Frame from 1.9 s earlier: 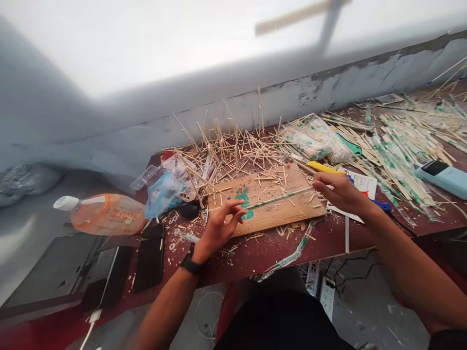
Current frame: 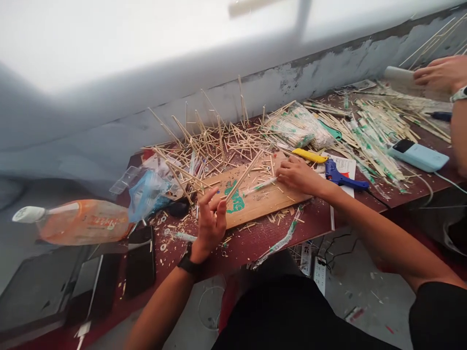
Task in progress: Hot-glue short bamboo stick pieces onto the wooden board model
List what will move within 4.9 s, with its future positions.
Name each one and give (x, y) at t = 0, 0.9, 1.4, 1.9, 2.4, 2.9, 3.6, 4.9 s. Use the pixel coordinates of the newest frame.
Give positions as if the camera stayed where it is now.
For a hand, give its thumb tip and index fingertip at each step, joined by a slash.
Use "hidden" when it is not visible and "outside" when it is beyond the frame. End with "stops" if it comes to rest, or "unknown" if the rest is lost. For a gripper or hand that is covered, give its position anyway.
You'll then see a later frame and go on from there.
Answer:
pair of bamboo chopsticks: (244, 175) (249, 182) (250, 179) (251, 180) (250, 182) (255, 183) (265, 192) (260, 195)
clear and green chopstick wrapper: (263, 185) (293, 150) (293, 150) (293, 150) (293, 150) hidden hidden hidden
left hand: (223, 202)/(218, 188) (230, 204)/(222, 189) (230, 202)/(224, 187) (230, 202)/(225, 187) (232, 203)/(223, 187) (238, 207)/(234, 190) (241, 210)/(242, 191) (248, 206)/(248, 193)
right hand: (277, 178)/(276, 180) (248, 195)/(241, 189) (266, 183)/(258, 173) (254, 185)/(245, 180) (257, 184)/(252, 176) (256, 169)/(249, 167) (246, 167)/(251, 167) (125, 280)/(137, 259)

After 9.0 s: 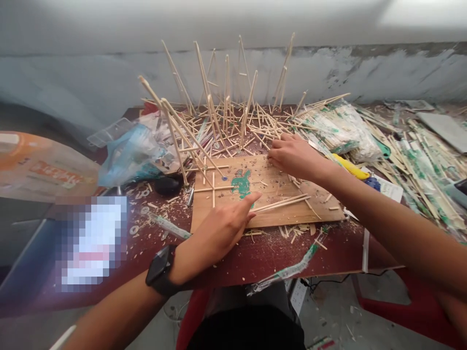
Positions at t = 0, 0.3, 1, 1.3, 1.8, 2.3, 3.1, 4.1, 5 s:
pair of bamboo chopsticks: (281, 203) (279, 203) (279, 203) (280, 202) (281, 202) (269, 189) (260, 181) (265, 187) (273, 190)
left hand: (252, 212)/(260, 195) (251, 211)/(260, 195) (251, 210)/(259, 193) (249, 210)/(258, 195) (249, 208)/(259, 195) (244, 204)/(251, 188) (236, 200)/(241, 181) (243, 204)/(249, 186) (241, 204)/(245, 181)
right hand: (272, 157)/(274, 164) (272, 155)/(274, 165) (268, 156)/(272, 165) (272, 161)/(273, 163) (298, 175)/(297, 179) (299, 184)/(318, 187) (289, 181)/(279, 176) (288, 170)/(280, 158) (303, 185)/(310, 190)

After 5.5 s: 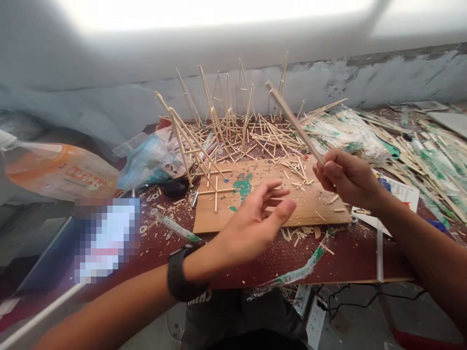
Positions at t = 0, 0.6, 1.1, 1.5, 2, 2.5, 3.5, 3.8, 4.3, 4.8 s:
pair of bamboo chopsticks: (298, 126) (280, 217) (287, 239) (287, 239) (287, 241) (281, 229) (271, 211) (270, 209) (269, 209) (268, 199)
yellow utility knife: (343, 165) (343, 165) (343, 165) (343, 165) (343, 165) (343, 165) (349, 167) (346, 163) (379, 148) (406, 90)
left hand: (292, 200)/(285, 186) (297, 204)/(296, 228) (318, 230)/(308, 259) (315, 229)/(307, 255) (317, 231)/(307, 258) (306, 216)/(305, 238) (283, 202)/(291, 216) (282, 199)/(291, 213) (283, 199)/(291, 212) (290, 195)/(289, 207)
right hand: (318, 166)/(326, 177) (304, 182)/(304, 189) (293, 183)/(291, 184) (293, 184)/(288, 183) (292, 183)/(291, 186) (296, 177)/(297, 182) (357, 172)/(352, 172) (344, 170)/(339, 167) (371, 154)/(372, 150) (400, 96)/(369, 103)

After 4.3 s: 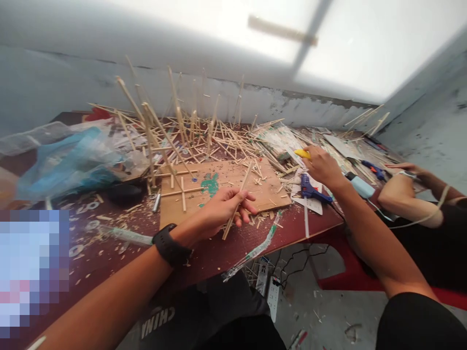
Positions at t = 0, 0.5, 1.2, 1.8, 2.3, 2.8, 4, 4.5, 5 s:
pair of bamboo chopsticks: (238, 201) (237, 192) (233, 190) (234, 190) (246, 188) (246, 182) (251, 177) (238, 185) (235, 192)
clear and green chopstick wrapper: hidden (317, 131) (289, 162) (264, 190) stops
yellow utility knife: (303, 154) (311, 120) (317, 121) (322, 122) (272, 172) (297, 151) (281, 162) (262, 168) (256, 174)
left hand: (248, 192)/(255, 201) (254, 187)/(253, 197) (242, 184)/(250, 191) (241, 186)/(251, 194) (250, 192)/(258, 202) (234, 181)/(234, 196) (246, 189)/(248, 201) (238, 188)/(248, 185) (243, 183)/(251, 188)
right hand: (300, 158)/(300, 155) (309, 123)/(296, 125) unknown

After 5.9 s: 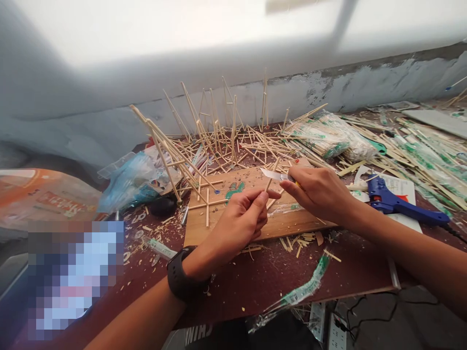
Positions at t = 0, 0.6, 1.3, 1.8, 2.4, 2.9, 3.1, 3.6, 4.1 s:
pair of bamboo chopsticks: (265, 195) (260, 201) (274, 192) (271, 196) (276, 204) (275, 203) (274, 204) (279, 199) (281, 205)
yellow utility knife: (289, 179) (301, 184) (293, 192) (324, 160) (326, 166) stops
left hand: (272, 191)/(281, 200) (259, 190)/(264, 188) (278, 198)/(270, 183) (256, 201)/(260, 174) (267, 214)/(269, 182) (258, 207)/(271, 185) (258, 208)/(272, 184) (256, 206)/(269, 182) (259, 208)/(270, 185)
right hand: (280, 184)/(298, 189) (282, 194)/(289, 188) (279, 201)/(276, 188) (309, 161)/(313, 156) (299, 165)/(298, 169) (290, 201)/(295, 201) (288, 197)/(289, 196) (301, 176)/(308, 180) (318, 158)/(321, 159)

